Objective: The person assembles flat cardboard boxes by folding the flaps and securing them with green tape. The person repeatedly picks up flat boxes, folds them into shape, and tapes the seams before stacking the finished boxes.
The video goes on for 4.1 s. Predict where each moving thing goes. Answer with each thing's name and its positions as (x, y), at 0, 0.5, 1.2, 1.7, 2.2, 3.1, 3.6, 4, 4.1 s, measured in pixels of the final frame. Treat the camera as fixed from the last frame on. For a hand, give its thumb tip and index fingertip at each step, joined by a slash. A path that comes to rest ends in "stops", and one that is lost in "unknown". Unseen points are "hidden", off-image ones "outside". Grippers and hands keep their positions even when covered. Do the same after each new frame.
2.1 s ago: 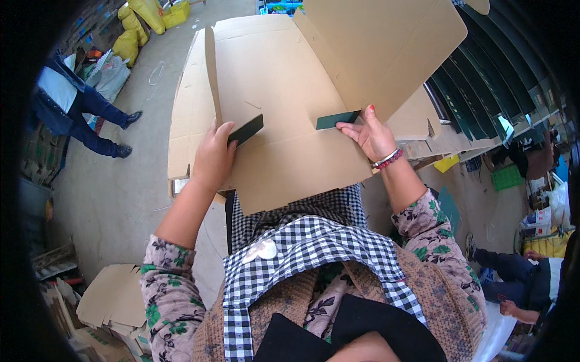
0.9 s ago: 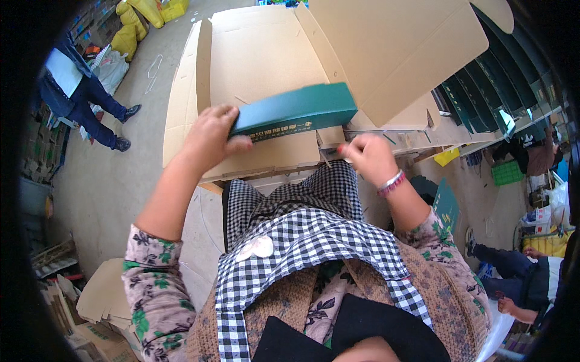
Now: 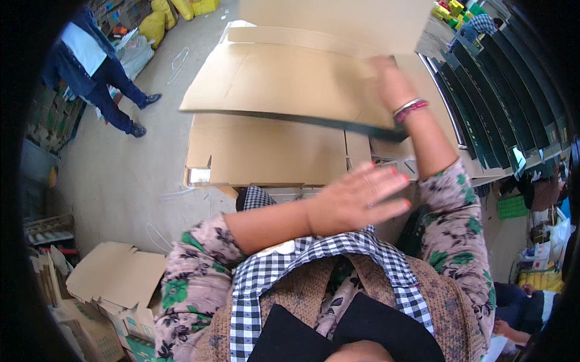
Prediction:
green and brown cardboard box: (299, 72) (297, 106) (317, 98) (323, 96) (322, 75) (315, 93) (370, 119) (466, 228) (467, 232)
left hand: (370, 204)/(395, 194) (228, 104)/(240, 89) (266, 122)/(271, 111) (267, 187)/(282, 144) (303, 106)/(280, 110) (238, 120)/(238, 110) (253, 106)/(255, 100) (528, 145)/(515, 130) (528, 145)/(515, 130)
right hand: (358, 88)/(361, 69) (381, 149)/(373, 146) (377, 144)/(382, 142) (375, 144)/(380, 142) (385, 117)/(382, 112) (319, 191)/(313, 169) (430, 182)/(428, 168) (443, 294)/(450, 280) (441, 301)/(447, 288)

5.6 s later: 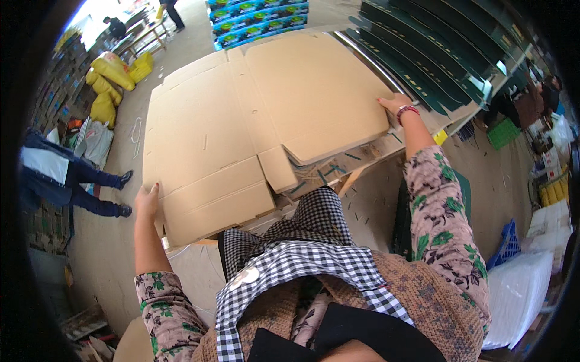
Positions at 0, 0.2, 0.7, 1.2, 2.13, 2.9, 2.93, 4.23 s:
green and brown cardboard box: (254, 122) (247, 126) (245, 126) (233, 131) (247, 110) (251, 105) (251, 107) (240, 138)
left hand: (155, 183)/(150, 183) (143, 188)/(133, 189) (182, 176)/(177, 182) (192, 183)/(196, 165) (214, 190)/(212, 177) (233, 182)/(230, 174) (233, 183)/(231, 175) (168, 171)/(174, 154)
right hand: (378, 102)/(390, 101) (398, 87)/(400, 80) (350, 101)/(336, 99) (320, 127)/(313, 101) (335, 119)/(330, 126) (304, 155)/(303, 144) (305, 155)/(304, 147) (338, 132)/(320, 132)

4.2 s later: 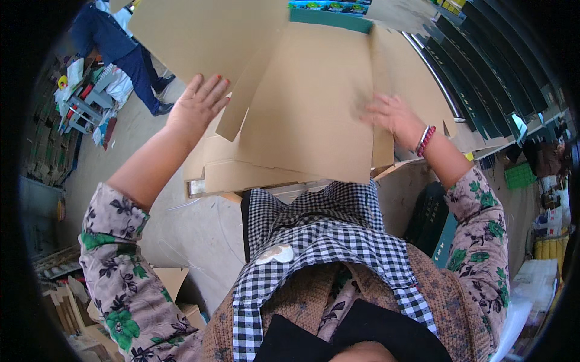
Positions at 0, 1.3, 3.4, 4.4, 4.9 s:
green and brown cardboard box: (299, 100) (324, 78) (443, 197) (494, 205) (494, 205)
green and brown cardboard box: (408, 77) (408, 77) (408, 77) (295, 91) (303, 86)
left hand: (211, 110)/(223, 95) (298, 134)/(284, 125) unknown
right hand: (387, 125)/(372, 120) (379, 119)/(371, 123) (461, 277)/(465, 267) (492, 200)/(498, 193) (436, 95)/(448, 100)

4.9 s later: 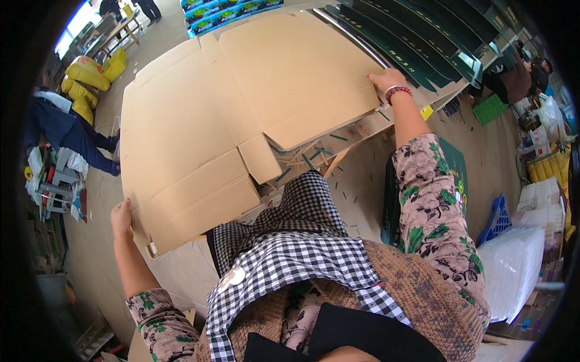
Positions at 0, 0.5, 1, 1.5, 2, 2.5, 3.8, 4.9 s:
green and brown cardboard box: (231, 113) (219, 129) (211, 142) (209, 139) (223, 147) (227, 155) (219, 156) (184, 127)
left hand: (126, 199)/(131, 205) (135, 198)/(138, 197) (159, 205)/(157, 174) (182, 184)/(178, 170) (187, 189)/(182, 175) (207, 217)/(197, 188) (206, 202)/(206, 193) (189, 196)/(191, 175)
right hand: (370, 75)/(384, 75) (361, 75)/(347, 69) (292, 105)/(286, 100) (295, 89)/(280, 95) (296, 101)/(292, 105) (301, 110)/(300, 110) (277, 158)/(273, 146) (237, 159)/(229, 156)

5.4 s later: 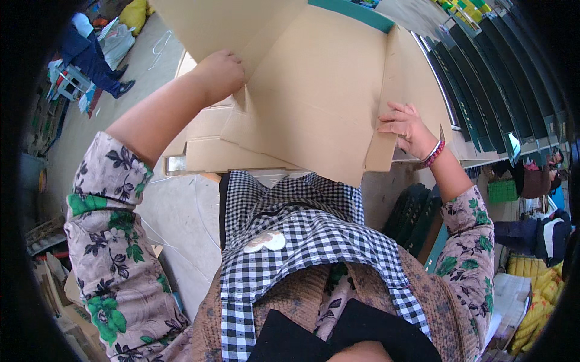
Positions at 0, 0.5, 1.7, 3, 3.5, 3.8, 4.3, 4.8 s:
green and brown cardboard box: (304, 86) (314, 76) (317, 66) (425, 221) (438, 237) (472, 211) stops
green and brown cardboard box: (213, 145) (213, 145) (213, 145) (213, 145) (213, 145) (213, 145) (284, 57) (283, 60)
left hand: (235, 83)/(241, 79) (283, 137)/(287, 104) (263, 123)/(265, 116) unknown
right hand: (390, 136)/(384, 130) (375, 119)/(382, 118) (357, 144)/(356, 136) (441, 301)/(440, 291) (414, 318)/(412, 313) (451, 321)/(453, 320) (418, 95)/(428, 100) (487, 86)/(469, 65)

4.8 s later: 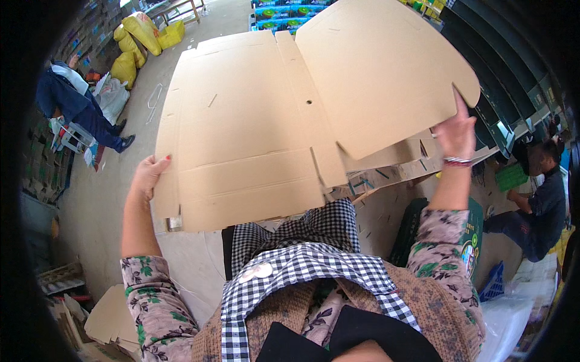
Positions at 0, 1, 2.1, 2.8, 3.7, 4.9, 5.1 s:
green and brown cardboard box: (281, 122) (273, 119) (278, 119) (272, 122) (247, 136) (300, 121) (302, 113)
left hand: (170, 156)/(171, 160) (232, 150)/(227, 144) (227, 158)/(227, 165) (242, 186)/(242, 180) (175, 164)/(189, 140) (262, 198)/(265, 169) (262, 150)/(253, 150)
right hand: (455, 106)/(440, 90) (353, 105)/(350, 113) (362, 140)/(357, 138) (320, 168)/(320, 165) (345, 156)/(331, 155) (347, 148)/(354, 147) (354, 139)/(346, 143)

